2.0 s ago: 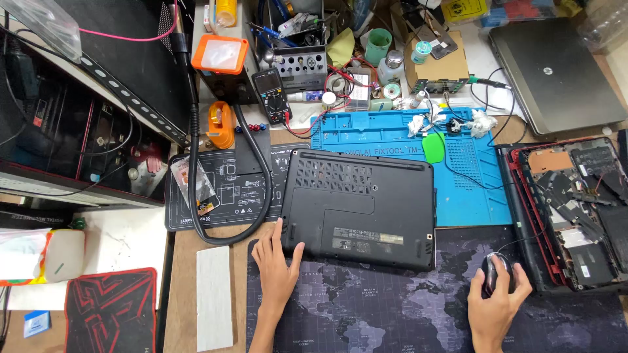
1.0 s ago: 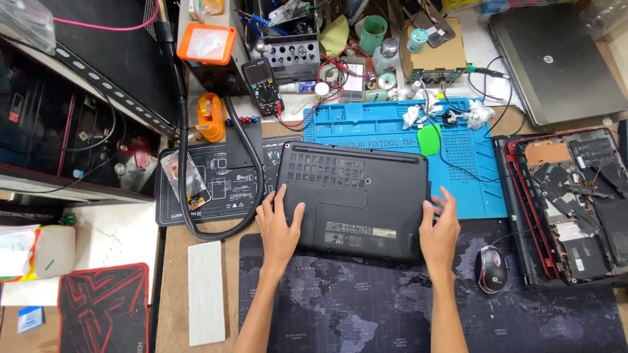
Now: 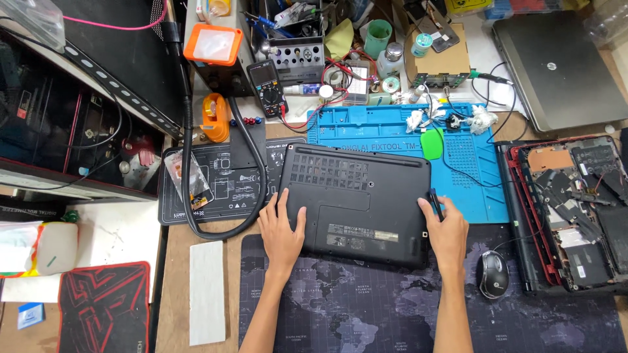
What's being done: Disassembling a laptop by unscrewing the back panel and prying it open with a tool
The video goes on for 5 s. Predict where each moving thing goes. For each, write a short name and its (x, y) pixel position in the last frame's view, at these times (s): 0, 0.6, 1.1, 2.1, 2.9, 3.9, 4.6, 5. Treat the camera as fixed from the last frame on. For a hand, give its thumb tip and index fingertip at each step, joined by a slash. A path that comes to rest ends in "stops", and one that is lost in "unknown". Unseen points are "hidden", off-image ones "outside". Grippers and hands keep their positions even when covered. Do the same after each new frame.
black laptop: (353, 205) (353, 205) (355, 205) (351, 213) (346, 218) stops
dark-handled screwdriver: (439, 213) (437, 210) (437, 210) (432, 208) (418, 204) (371, 180) (366, 187) (365, 188)
left hand: (303, 208)/(286, 191) (300, 207)/(285, 191) (298, 208)/(284, 191) (292, 216)/(285, 201) (301, 225)/(293, 203) (312, 200)/(315, 186) (317, 202)/(317, 189) (317, 203)/(317, 189)
right hand: (423, 200)/(434, 201) (424, 198)/(431, 202) (424, 199)/(431, 203) (419, 198)/(429, 206) (408, 196)/(412, 194) (384, 169)/(391, 163) (377, 174)/(384, 165) (377, 175)/(383, 166)

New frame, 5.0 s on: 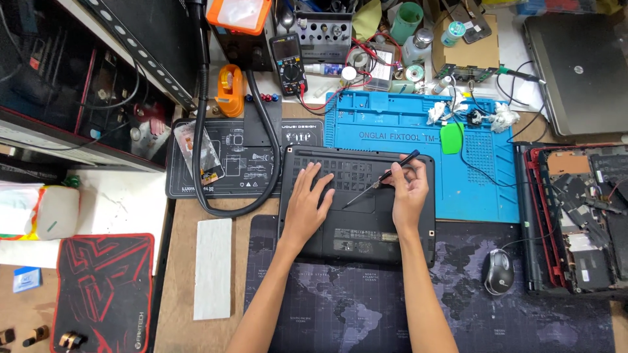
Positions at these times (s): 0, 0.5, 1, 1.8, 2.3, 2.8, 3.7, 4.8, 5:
dark-handled screwdriver: (383, 177) (383, 177) (411, 168) (404, 205) (412, 221) (454, 190) (363, 97) (301, 47) (295, 52)
left hand: (333, 189)/(333, 175) (333, 189)/(333, 175) (320, 187)/(332, 172) (335, 193)/(337, 178) (336, 193)/(337, 177) (337, 193)/(338, 176) (322, 142)/(325, 134) (324, 145)/(320, 137) (324, 145)/(319, 137)
right hand: (396, 166)/(402, 157) (397, 165)/(403, 156) (435, 166)/(436, 161) (408, 183)/(407, 171) (406, 202)/(394, 196) (451, 186)/(457, 173) (366, 93)/(368, 82) (302, 47)/(295, 37) (297, 54)/(291, 40)

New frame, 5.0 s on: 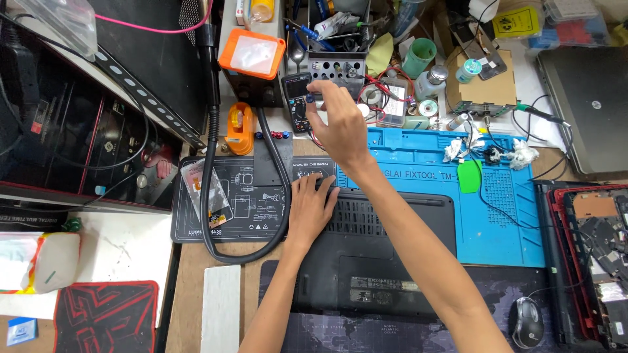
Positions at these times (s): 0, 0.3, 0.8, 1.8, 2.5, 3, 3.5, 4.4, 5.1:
black laptop: (374, 252) (374, 252) (374, 252) (374, 252) (374, 252) (374, 252) (374, 252) (376, 252) (379, 236)
dark-handled screwdriver: (311, 100) (322, 97) (318, 91) (354, 84) hidden hidden hidden hidden hidden
thin metal pry tool: hidden hidden hidden hidden (363, 87) (373, 183) (357, 262) (461, 253) (462, 237)
left hand: (338, 189)/(332, 179) (338, 188)/(333, 180) (338, 188)/(333, 180) (336, 190)/(332, 179) (336, 189)/(333, 179) (316, 203)/(321, 189) (326, 254)/(328, 260) (320, 245)/(321, 237) (339, 236)/(337, 221)
right hand: (313, 101)/(308, 89) (322, 98)/(317, 91) (321, 92)/(320, 83) (346, 88)/(347, 83) (356, 83)/(353, 83) (376, 178)/(380, 178) (372, 265)/(373, 253) (448, 242)/(453, 243) (456, 234)/(459, 231)

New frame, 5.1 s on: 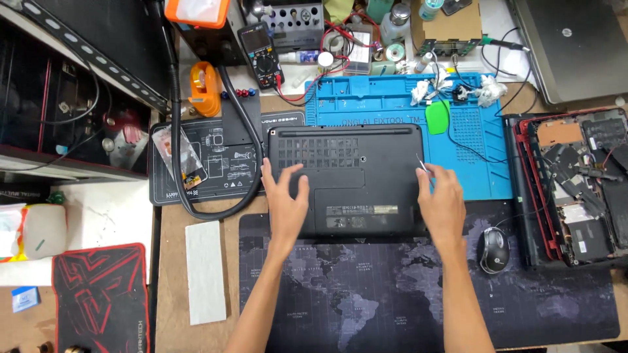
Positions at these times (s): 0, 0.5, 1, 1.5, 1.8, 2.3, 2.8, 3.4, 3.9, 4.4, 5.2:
thin metal pry tool: (427, 174) (386, 198) (391, 200) (390, 201) (396, 202) (394, 203) stops
left hand: (305, 181)/(302, 168) (357, 189)/(358, 174) (357, 189)/(358, 173) (357, 189)/(353, 167) (357, 189)/(352, 166) (356, 190)/(350, 166) stops
right hand: (420, 171)/(425, 169) (383, 196)/(383, 191) (379, 196)/(372, 193) (374, 197)/(376, 195) (365, 190)/(375, 192) (361, 190)/(375, 194) stops

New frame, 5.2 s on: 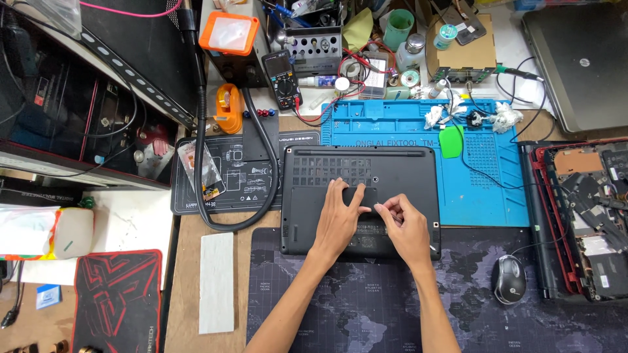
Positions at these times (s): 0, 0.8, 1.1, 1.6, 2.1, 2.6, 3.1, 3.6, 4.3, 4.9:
thin metal pry tool: (405, 228) (397, 215) stops
left hand: (370, 207)/(361, 185) (369, 206)/(362, 185) (361, 208)/(352, 181) (343, 207)/(331, 184) (344, 206)/(330, 186) (343, 204)/(329, 187) (343, 206)/(329, 186) (342, 208)/(326, 185) (330, 217)/(323, 191) (328, 216)/(323, 191)
right hand: (376, 207)/(383, 213) (371, 194)/(378, 200) (370, 190)/(380, 200) (371, 191)/(380, 202) (373, 191)/(380, 200) (373, 190)/(380, 201) (373, 190)/(380, 200) (377, 191)/(381, 201) (378, 194)/(382, 200) (381, 190)/(382, 194)

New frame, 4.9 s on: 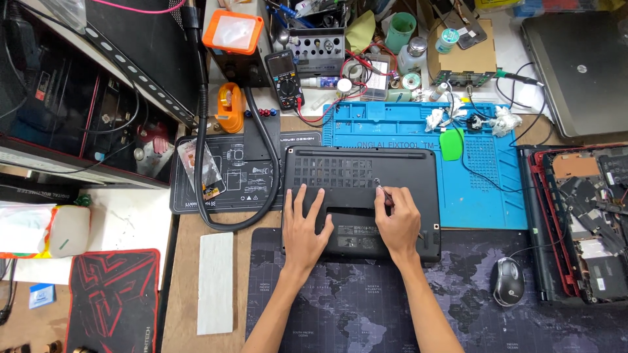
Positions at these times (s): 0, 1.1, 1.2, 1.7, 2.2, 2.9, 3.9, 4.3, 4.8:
thin metal pry tool: (396, 211) (391, 202) (391, 202) (393, 200) (385, 195) (352, 198) (346, 189) (342, 191) (337, 190)
left hand: (327, 215)/(322, 191) (322, 216)/(320, 191) (322, 215)/(320, 192) (327, 213)/(320, 192) (337, 214)/(329, 191) (337, 199)/(341, 197) (314, 185)/(315, 192) (305, 182)/(309, 192) (299, 179)/(305, 191)
right hand: (380, 191)/(381, 194) (379, 192)/(377, 186) (380, 196)/(377, 189) (389, 196)/(384, 183) (381, 193)/(378, 182) (364, 200)/(362, 191) (373, 191)/(375, 188) (374, 190)/(375, 185) (361, 198)/(363, 195)

